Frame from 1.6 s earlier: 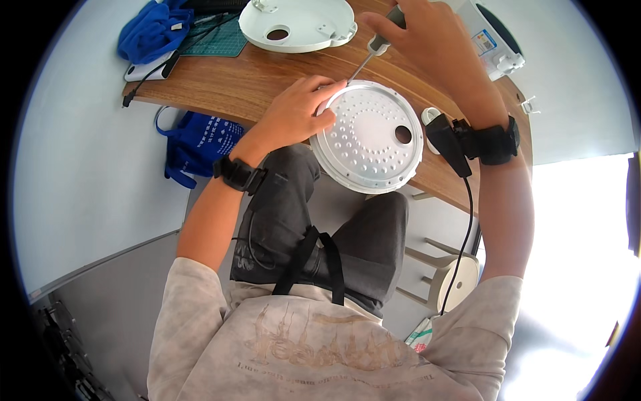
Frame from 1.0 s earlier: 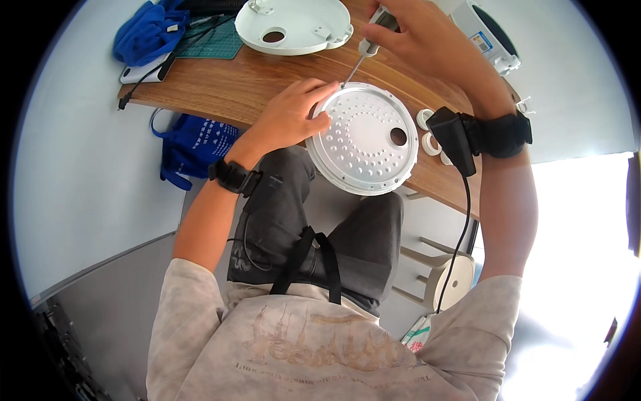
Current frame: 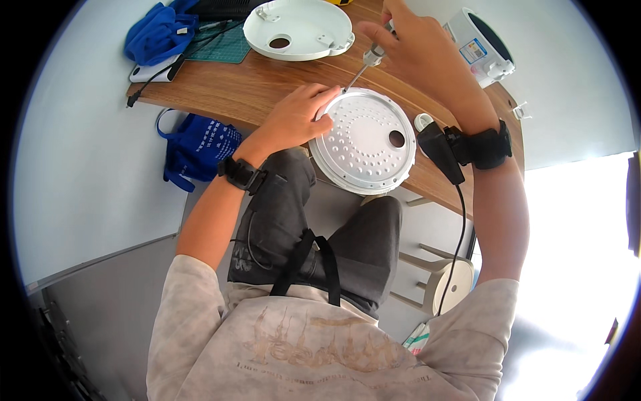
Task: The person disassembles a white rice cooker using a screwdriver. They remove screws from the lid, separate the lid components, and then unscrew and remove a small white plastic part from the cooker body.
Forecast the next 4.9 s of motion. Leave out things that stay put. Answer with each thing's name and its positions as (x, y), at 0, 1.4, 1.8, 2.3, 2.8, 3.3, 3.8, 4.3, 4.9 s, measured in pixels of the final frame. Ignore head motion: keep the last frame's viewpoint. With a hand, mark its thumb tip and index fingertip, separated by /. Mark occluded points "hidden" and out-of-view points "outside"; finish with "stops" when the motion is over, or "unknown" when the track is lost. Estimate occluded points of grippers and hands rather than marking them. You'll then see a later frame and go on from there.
right hand: (371, 35)/(396, 21) (369, 24)/(379, 5) (356, 34)/(369, 16) (364, 34)/(373, 12) (375, 25)/(394, 16) (373, 32)/(383, 6) (376, 27)/(381, 3) (383, 31)/(389, 4) (392, 22)/(401, 1)

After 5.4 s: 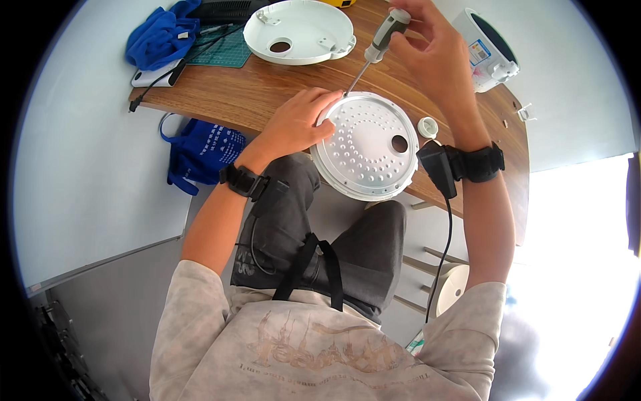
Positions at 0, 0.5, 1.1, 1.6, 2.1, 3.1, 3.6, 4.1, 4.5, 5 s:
gray and white screwdriver: (374, 54) (389, 62) (412, 78) (405, 84) (436, 109) (476, 175) (465, 147) (456, 142) (455, 143) (448, 143)
dimpled round metal plate: (366, 143) (366, 143) (366, 143) (366, 143) (366, 143) (370, 139) (382, 114) stops
white plastic lid ring: (365, 146) (365, 146) (365, 146) (365, 146) (365, 146) (368, 142) (382, 116) stops
small metal screw: (346, 94) (356, 93) (352, 101) (331, 104) hidden hidden (287, 97) stops
left hand: (327, 124)/(337, 93) (326, 124)/(336, 94) (330, 112)/(334, 85) (322, 107)/(323, 100) (282, 97)/(282, 86) (376, 193)/(384, 176) (380, 153)/(380, 149) (385, 156)/(390, 148) stops
right hand: (386, 31)/(397, 4) (406, 51)/(409, 20) (436, 74)/(452, 50) (436, 80)/(457, 55) (463, 111)/(485, 91) (498, 181)/(522, 163) (487, 149)/(505, 127) (477, 141)/(494, 117) (474, 141)/(493, 118) (458, 143)/(478, 117)

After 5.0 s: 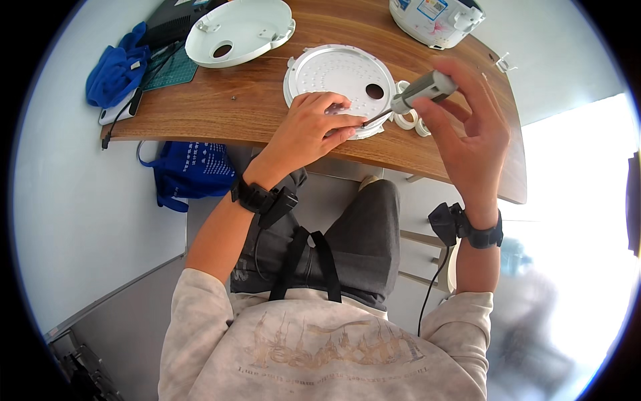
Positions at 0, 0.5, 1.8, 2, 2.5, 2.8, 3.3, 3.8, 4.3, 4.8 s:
gray and white screwdriver: (404, 102) (395, 104) (396, 93) (397, 94) (414, 100) (412, 99) (413, 101) (405, 99) (388, 94) (391, 95)
right hand: (417, 100)/(433, 64) (406, 99)/(411, 66) (424, 77)/(431, 43) (403, 88)/(422, 50) (423, 90)/(445, 56) (420, 89)/(438, 56) (422, 92)/(441, 61) (418, 88)/(436, 52) (402, 76)/(412, 44) (398, 90)/(414, 56)

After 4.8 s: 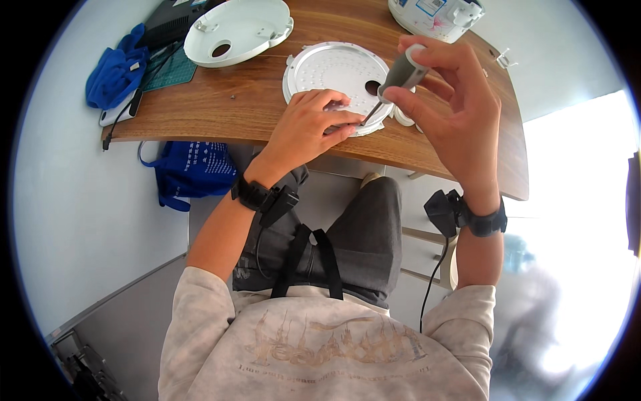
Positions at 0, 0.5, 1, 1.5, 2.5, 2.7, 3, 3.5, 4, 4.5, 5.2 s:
gray and white screwdriver: (388, 91) (417, 162) (395, 198) (393, 201) (412, 194) (416, 196) (419, 198) (445, 176) (452, 162) (436, 108) (431, 103)
dimpled round metal plate: (340, 87) (340, 87) (341, 88) (345, 93) (348, 117) (348, 117) (342, 121) (350, 130) (334, 132) stops
white plastic lid ring: (340, 90) (340, 90) (341, 90) (345, 95) (347, 118) (347, 119) (341, 123) (349, 132) (332, 135) stops
left hand: (349, 131)/(356, 121) (347, 133)/(353, 121) (347, 130)/(349, 120) (352, 142)/(360, 126) (347, 154)/(343, 125) (348, 139)/(348, 116) (342, 142)/(345, 116) (353, 139)/(351, 116) (354, 144)/(354, 103) stops
right hand: (394, 86)/(410, 51) (427, 172)/(444, 166) (400, 208)/(399, 199) (398, 210)/(391, 204) (416, 205)/(415, 188) (419, 207)/(419, 191) (421, 210)/(423, 196) (447, 193)/(455, 186) (458, 171)/(466, 172) (446, 99)/(454, 109) (439, 91)/(449, 104)

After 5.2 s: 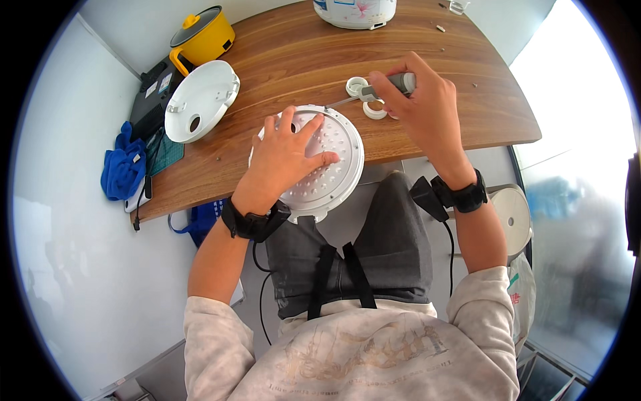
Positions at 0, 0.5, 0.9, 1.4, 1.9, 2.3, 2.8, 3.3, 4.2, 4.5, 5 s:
gray and white screwdriver: (370, 93) (337, 74) (315, 67) (306, 70) (318, 75) (323, 66) (326, 63) (316, 68) (382, 91) (383, 134) (380, 136)
left hand: (335, 160)/(316, 121) (335, 160)/(315, 122) (337, 160)/(317, 121) (334, 160)/(316, 122) (335, 159)/(316, 121) (335, 161)/(317, 122) (335, 161)/(317, 121) (335, 160)/(317, 121) (320, 140)/(307, 115) (322, 116)/(323, 107) (323, 109)/(320, 106)
right hand: (369, 78)/(390, 84) (341, 55)/(356, 33) (305, 46)/(311, 20) (289, 61)/(287, 31) (296, 66)/(307, 52) (304, 48)/(315, 23) (309, 46)/(313, 12) (301, 64)/(306, 40) (390, 88)/(398, 63) (397, 132)/(412, 113) (391, 140)/(406, 121)

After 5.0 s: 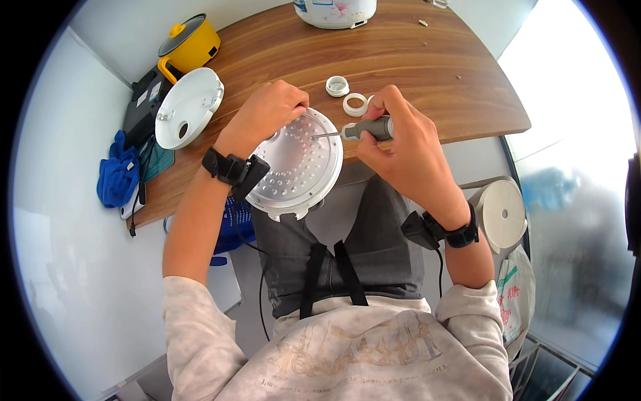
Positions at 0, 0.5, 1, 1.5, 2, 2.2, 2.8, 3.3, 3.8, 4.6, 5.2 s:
gray and white screwdriver: (353, 131) (352, 130) (347, 131) (342, 129) (354, 160) (401, 127) (440, 93) stops
dimpled round metal plate: (289, 158) (289, 158) (289, 158) (289, 158) (289, 158) (289, 158) (286, 157) (267, 127) (251, 64) (274, 74) (272, 77)
small metal screw: (306, 108) (304, 109) (273, 105) (203, 161) (203, 163) (200, 165) (200, 165) (200, 165) hidden hidden hidden
left hand: (303, 110)/(302, 107) (300, 109)/(296, 108) (271, 110)/(270, 105) (207, 163)/(204, 160) (207, 164)/(204, 160) (203, 168)/(201, 162) (292, 212)/(292, 192) (250, 159)/(247, 147) (236, 82)/(233, 78) (276, 102)/(271, 98) (256, 130)/(252, 121)
right hand: (365, 135)/(378, 115) (367, 136)/(379, 113) (369, 135)/(379, 116) (369, 136)/(376, 120) (377, 169)/(382, 157) (415, 146)/(421, 137) (450, 106)/(454, 97) (449, 106)/(452, 96) (447, 107)/(448, 95) (446, 108)/(444, 96) (443, 106)/(448, 90)

